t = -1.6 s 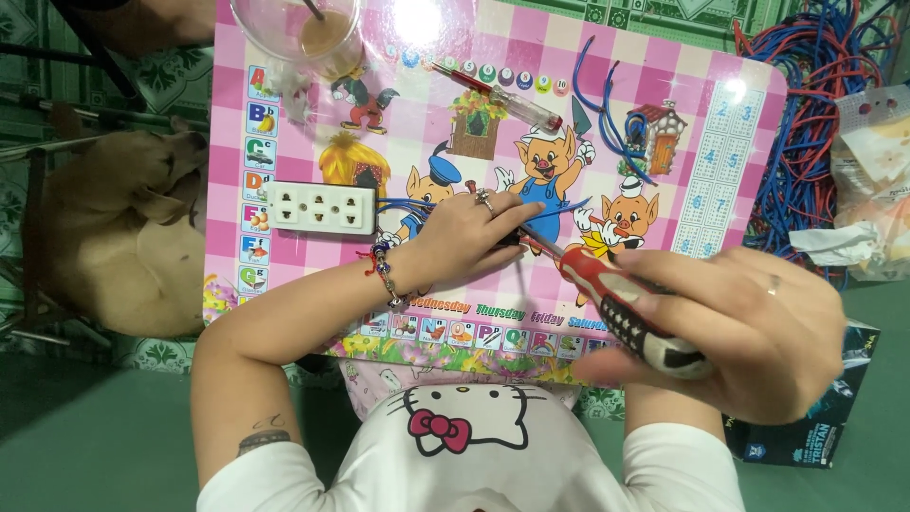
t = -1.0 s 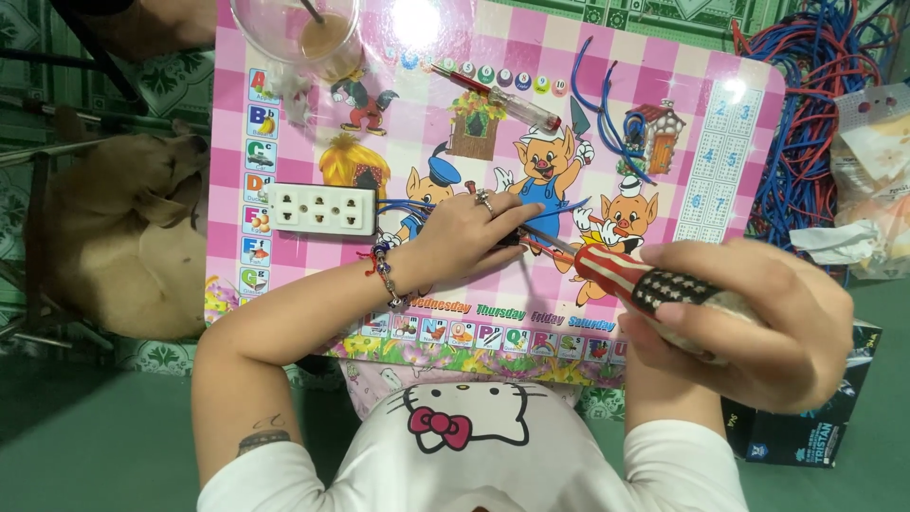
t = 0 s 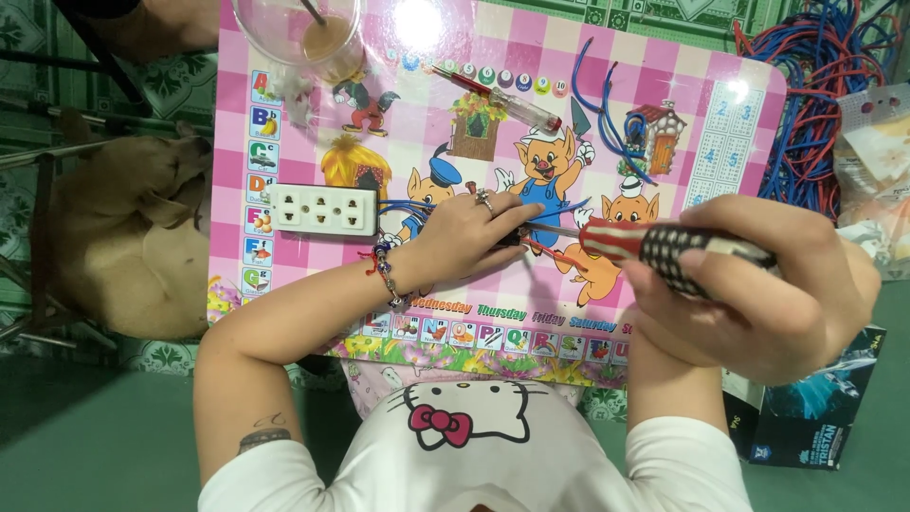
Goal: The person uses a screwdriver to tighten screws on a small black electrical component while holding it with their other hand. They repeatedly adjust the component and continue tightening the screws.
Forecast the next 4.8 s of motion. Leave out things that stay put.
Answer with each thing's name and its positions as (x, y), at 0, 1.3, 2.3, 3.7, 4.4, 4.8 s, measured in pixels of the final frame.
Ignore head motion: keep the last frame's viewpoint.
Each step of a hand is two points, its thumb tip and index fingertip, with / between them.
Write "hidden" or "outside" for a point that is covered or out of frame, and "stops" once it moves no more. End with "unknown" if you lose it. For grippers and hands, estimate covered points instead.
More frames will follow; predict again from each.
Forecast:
stars-and-stripes screwdriver: (619, 240) (630, 262) (595, 288) (616, 321) (574, 290) (595, 299)
left hand: (525, 248)/(536, 207) (527, 250)/(539, 210) (525, 247)/(542, 208) (532, 254)/(552, 230) (527, 247)/(526, 242) (538, 255)/(526, 245)
right hand: (611, 287)/(699, 265) (653, 303)/(724, 283) (631, 341)/(655, 351) (625, 426)/(630, 359) (582, 356)/(641, 285) (546, 344)/(591, 294)

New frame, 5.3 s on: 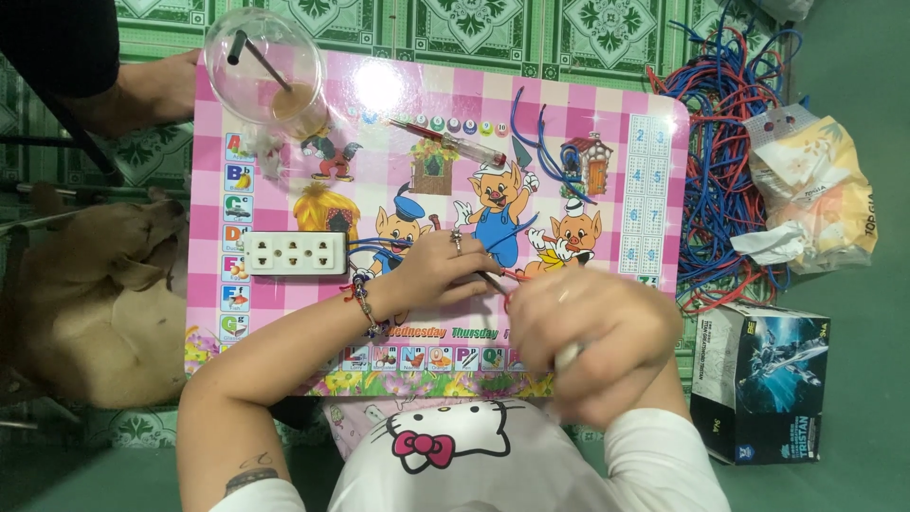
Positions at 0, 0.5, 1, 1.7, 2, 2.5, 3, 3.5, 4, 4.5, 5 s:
stars-and-stripes screwdriver: (523, 307) (533, 299) (539, 290) (531, 277) (533, 299) (537, 279) (548, 289) (551, 286) (799, 431) (773, 436) (757, 437)
short blue wire: (516, 232) (516, 232) (516, 232) (516, 232) (516, 232) (516, 232) (516, 232) (516, 232) (516, 233) (530, 226) (545, 217)
short red wire: hidden hidden hidden hidden hidden hidden hidden hidden (515, 276) (537, 242) (544, 228)
left hand: (495, 283)/(497, 270) (494, 279)/(484, 270) (492, 275)/(500, 269) (489, 274)/(499, 269) (496, 280)/(493, 272) (492, 277)/(503, 270) (498, 286)/(502, 267) (498, 287)/(501, 264) (488, 273)/(492, 260) (512, 246)/(501, 239) (527, 250)/(522, 247)
right hand: (567, 418)/(558, 387) (533, 385)/(563, 321) (540, 360)/(572, 296) (547, 347)/(566, 295) (565, 352)/(576, 331) (561, 336)/(578, 300) (561, 321)/(584, 301) (546, 320)/(577, 299) (785, 467)/(805, 429) outside outside/(898, 501)

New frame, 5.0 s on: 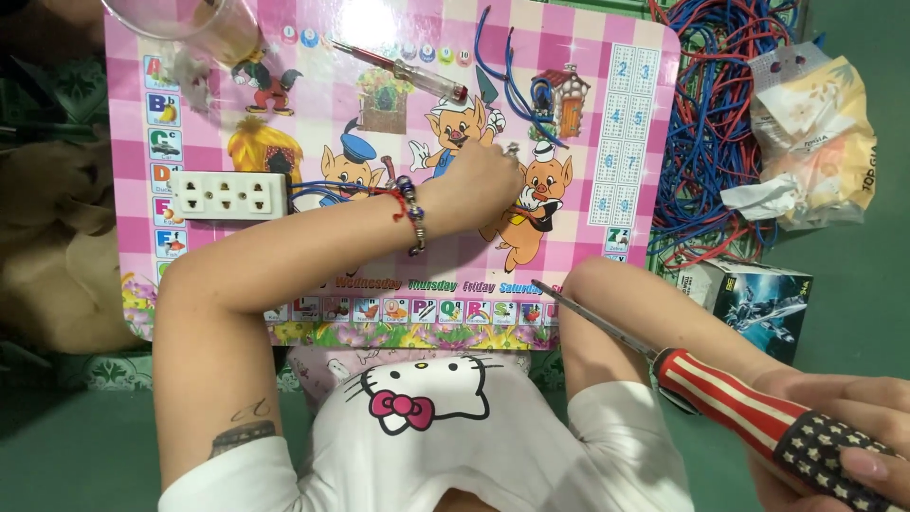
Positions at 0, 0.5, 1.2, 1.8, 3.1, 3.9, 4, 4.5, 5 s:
stars-and-stripes screwdriver: (714, 394) (717, 357) (495, 230) (465, 205) (419, 208) (466, 225) (468, 220) (458, 225) (454, 235)
small black electrical component: hidden (408, 207) (451, 202) (451, 204) (449, 206) (453, 211) (453, 211) (453, 216) (445, 218)
white power strip with wires: (229, 195) (229, 195) (276, 199) (277, 201) (282, 204) (287, 198) stops
short blue wire: (516, 158) (534, 148) stops
short red wire: (518, 170) (527, 151) stops
left hand: (501, 196)/(495, 193) (505, 167)/(494, 135) (412, 235)/(420, 165) (417, 223)/(392, 186) (431, 223)/(428, 186) (433, 232)/(432, 193) (432, 232)/(432, 194) (431, 234)/(434, 196) (409, 240)/(417, 174)
right hand: outside/(848, 462) (837, 454)/(856, 397) (565, 266)/(634, 264) (512, 224)/(560, 232) (429, 253)/(471, 256) (501, 284)/(508, 243) (486, 269)/(515, 233) (478, 286)/(506, 234) (489, 287)/(524, 274)

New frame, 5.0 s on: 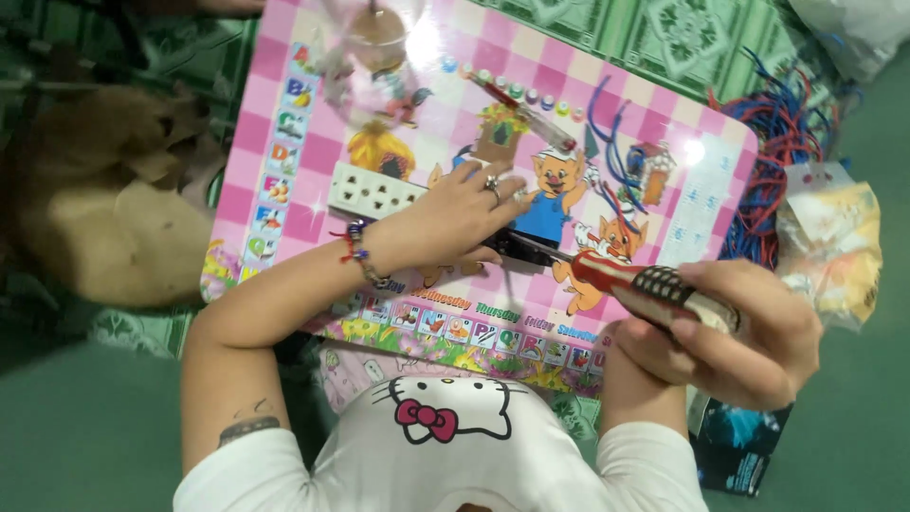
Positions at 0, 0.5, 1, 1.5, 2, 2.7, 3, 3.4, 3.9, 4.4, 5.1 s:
stars-and-stripes screwdriver: (604, 274) (596, 275) (596, 272) (602, 265) (605, 271) (617, 262) (638, 261) (641, 266) (652, 279) (626, 268) (607, 276)
small black electrical component: (523, 249) (523, 249) (523, 249) (523, 249) (523, 249) (523, 249) (523, 249) (523, 249) (535, 248) (539, 245) (544, 239)
white power strip with wires: (378, 195) (381, 200) (381, 200) (381, 200) (381, 200) (381, 200) (381, 200) (381, 200) (387, 202) (389, 202) (397, 197)
left hand: (494, 263)/(520, 205) (96, 181)/(58, 167) (98, 206)/(38, 205) (86, 207)/(23, 203) (99, 163)/(48, 151) (117, 210)/(54, 199) (160, 227)/(115, 242) (506, 267)/(503, 207) (505, 241)/(500, 223) (510, 248)/(504, 227) (518, 242)/(522, 218)
right hand: (625, 327)/(682, 324) (633, 344)/(666, 320) (617, 318)/(663, 314) (628, 319)/(663, 307) (633, 329)/(657, 316) (622, 307)/(650, 288) (649, 293)/(670, 277) (632, 301)/(685, 275) (660, 316)/(722, 314) (633, 307)/(683, 297) (605, 336)/(658, 330)

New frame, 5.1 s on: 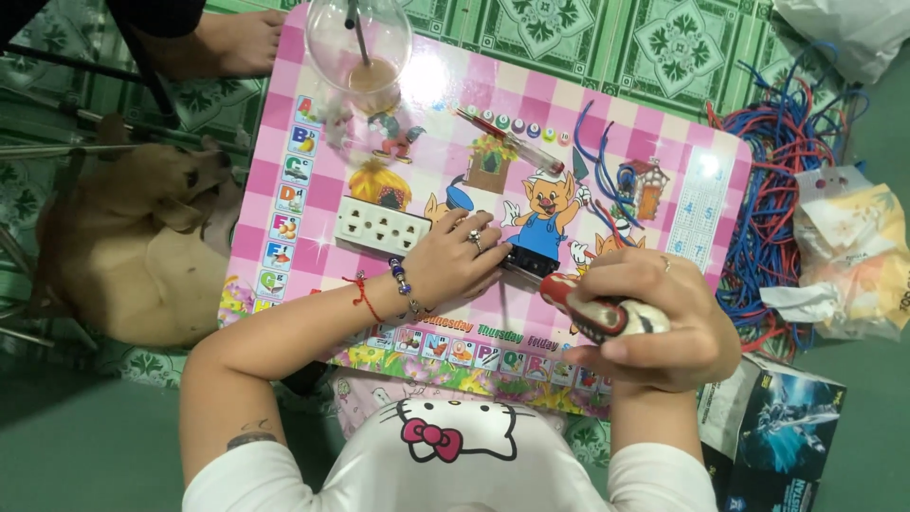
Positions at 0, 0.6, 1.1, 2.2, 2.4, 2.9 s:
stars-and-stripes screwdriver: (566, 296) (576, 311) (570, 313) (551, 291) (555, 279) (578, 282)
left hand: (505, 266)/(506, 242) (572, 324)/(625, 266) (568, 332)/(609, 295) (561, 313)/(586, 276) (560, 314)/(571, 268) (564, 314)/(599, 252)
right hand: (572, 355)/(612, 346) (562, 314)/(601, 276) (607, 332)/(636, 331) (567, 344)/(626, 327) (581, 322)/(658, 307) (590, 290)/(622, 281)

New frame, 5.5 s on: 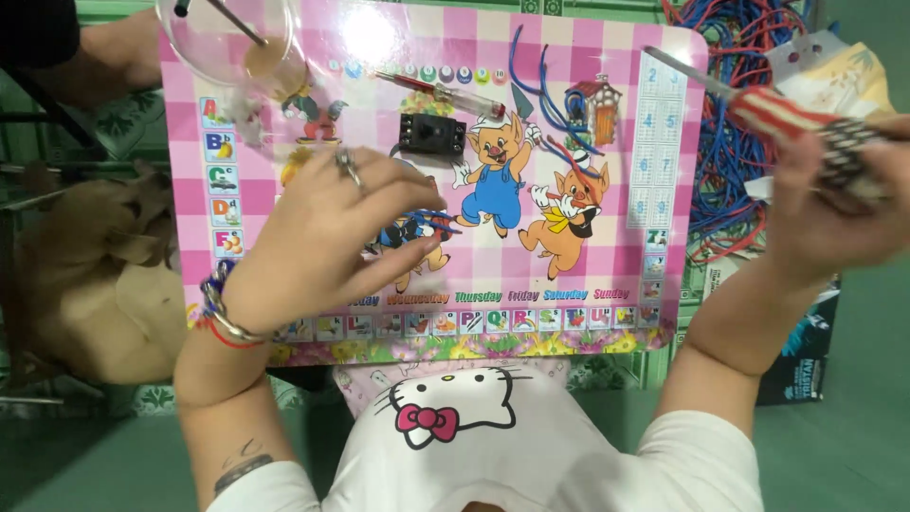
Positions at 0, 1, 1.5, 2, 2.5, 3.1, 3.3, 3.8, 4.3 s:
stars-and-stripes screwdriver: (765, 114) (653, 178) stops
small black electrical component: (431, 135) (418, 130) (466, 182) (476, 190) (463, 196) (453, 186) stops
left hand: (431, 235)/(433, 206) (444, 226)/(436, 224) (446, 221)/(442, 213) (429, 210)/(427, 208) (427, 209)/(429, 203) (443, 225)/(442, 225) stops
right hand: (793, 140)/(844, 162) (450, 165)/(425, 121) (506, 197)/(522, 138) (503, 221)/(507, 167) (494, 225)/(494, 193) (467, 242)/(470, 221) (468, 237)/(470, 223) (468, 234)/(469, 223) (471, 228)/(472, 224)

